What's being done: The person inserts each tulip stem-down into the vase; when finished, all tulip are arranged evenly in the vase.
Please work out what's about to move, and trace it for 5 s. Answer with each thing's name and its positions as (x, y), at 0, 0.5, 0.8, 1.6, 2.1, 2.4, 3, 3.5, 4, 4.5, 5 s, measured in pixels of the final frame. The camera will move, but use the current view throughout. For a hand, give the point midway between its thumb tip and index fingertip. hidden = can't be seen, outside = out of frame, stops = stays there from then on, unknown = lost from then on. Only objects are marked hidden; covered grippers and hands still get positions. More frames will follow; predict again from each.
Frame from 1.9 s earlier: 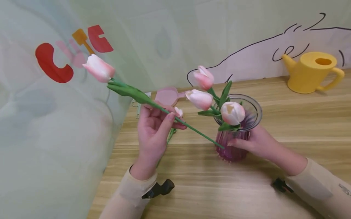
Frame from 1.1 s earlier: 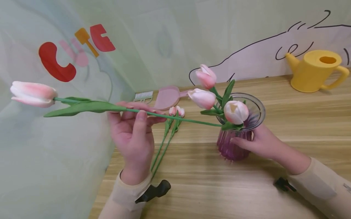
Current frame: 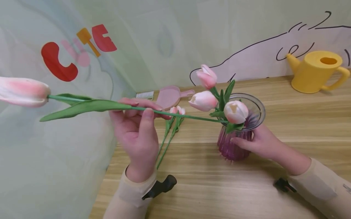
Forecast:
pink tulip with green stem: (112, 106) (111, 100) (135, 98) (176, 102) (196, 105) (212, 112) (217, 110) stops
left hand: (138, 104) (138, 101) (160, 101) (200, 102) (215, 113) (215, 109) (193, 104) (187, 103) (180, 115) (173, 121) (166, 131)

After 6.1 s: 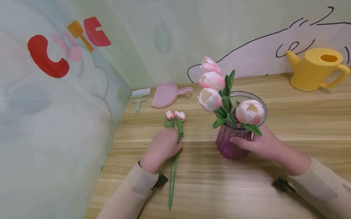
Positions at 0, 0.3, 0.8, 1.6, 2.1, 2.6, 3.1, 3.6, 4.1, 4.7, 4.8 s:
pink tulip with loose petal: (178, 149) (187, 151) (188, 137) (175, 118) (130, 100) hidden hidden (140, 119) (168, 114) (181, 115) (183, 116)
pink tulip with closed bud: (173, 152) (181, 152) (179, 157) stops
left hand: (171, 143) (180, 144) (185, 133) (172, 118) (148, 103) (117, 105) (120, 107) (167, 115) (187, 114) (197, 115) (192, 115)

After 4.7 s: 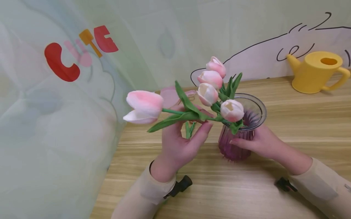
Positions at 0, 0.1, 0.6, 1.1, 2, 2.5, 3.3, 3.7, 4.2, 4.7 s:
pink tulip with loose petal: (184, 114) (185, 114) (212, 116) (222, 118) (217, 117) stops
pink tulip with closed bud: (189, 134) (189, 134) (189, 134) (189, 134) (189, 134) (182, 154) (182, 155) (185, 147) (173, 113) (140, 100)
left hand: (199, 115) (194, 114) (184, 111) (195, 116) (186, 115) (178, 141) (182, 145) (185, 139) (171, 113) (146, 103)

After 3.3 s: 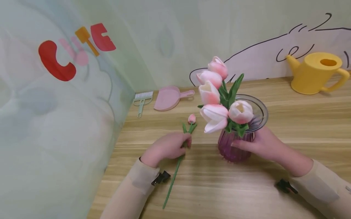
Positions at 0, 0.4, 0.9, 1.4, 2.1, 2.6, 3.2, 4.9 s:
pink tulip with closed bud: (181, 157) (185, 149) (173, 115) (140, 103) (111, 117) (141, 115) (172, 121) hidden
left hand: (181, 146) (184, 140) (170, 114) (145, 104) (146, 117) (182, 118) (188, 122) unknown

